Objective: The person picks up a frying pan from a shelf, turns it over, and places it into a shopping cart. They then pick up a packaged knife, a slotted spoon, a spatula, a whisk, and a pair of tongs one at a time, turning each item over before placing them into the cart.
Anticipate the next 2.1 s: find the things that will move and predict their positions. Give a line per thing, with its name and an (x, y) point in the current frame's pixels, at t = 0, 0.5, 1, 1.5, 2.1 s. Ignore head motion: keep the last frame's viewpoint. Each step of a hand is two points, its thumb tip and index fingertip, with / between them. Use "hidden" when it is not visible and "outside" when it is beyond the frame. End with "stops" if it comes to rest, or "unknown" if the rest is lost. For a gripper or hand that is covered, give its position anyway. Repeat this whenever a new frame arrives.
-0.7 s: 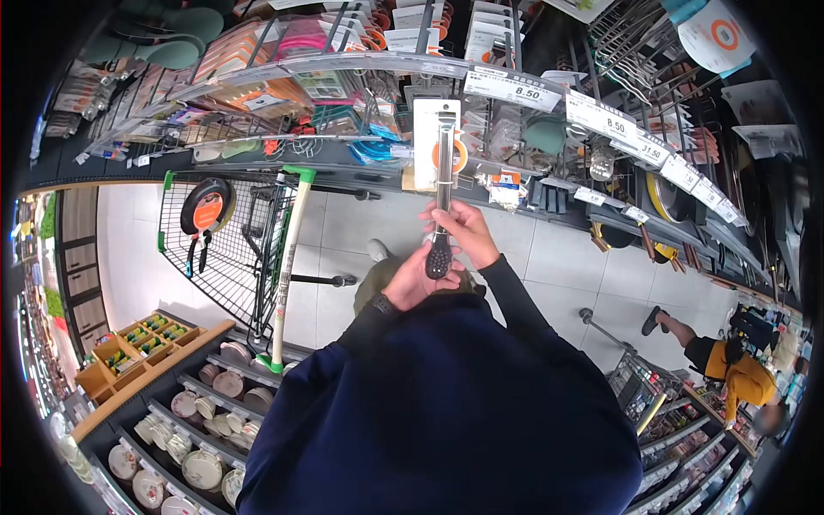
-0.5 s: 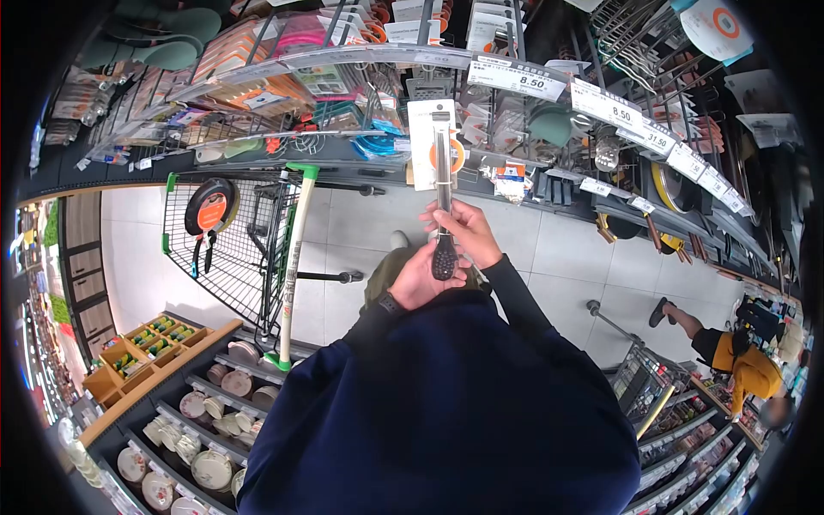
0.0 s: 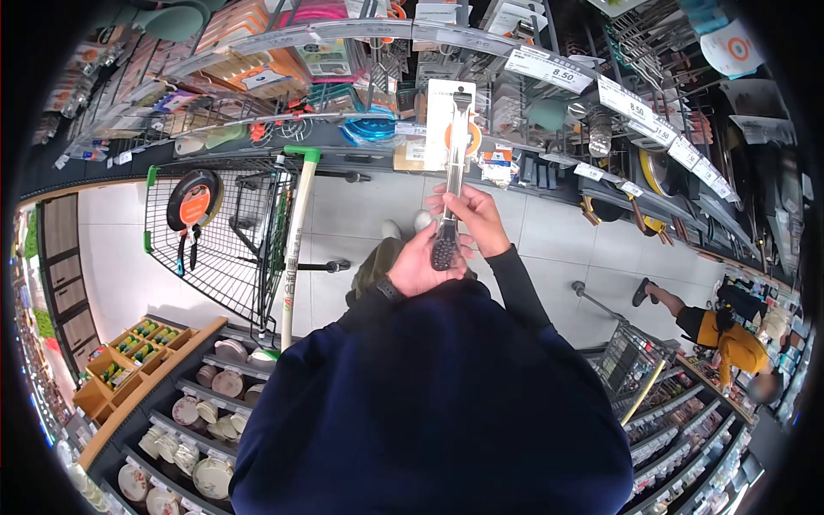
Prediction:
metal tongs with black tips on a white card: (453, 174) (429, 179) (421, 191) (434, 194) (423, 195)
left hand: (434, 219)/(468, 240) (416, 222)/(426, 257) (405, 230)/(412, 262) (414, 231)/(419, 258) (407, 229)/(415, 259)
right hand: (446, 197)/(436, 191) (422, 203)/(412, 198) (412, 215)/(400, 205) (425, 216)/(425, 205) (429, 214)/(417, 204)

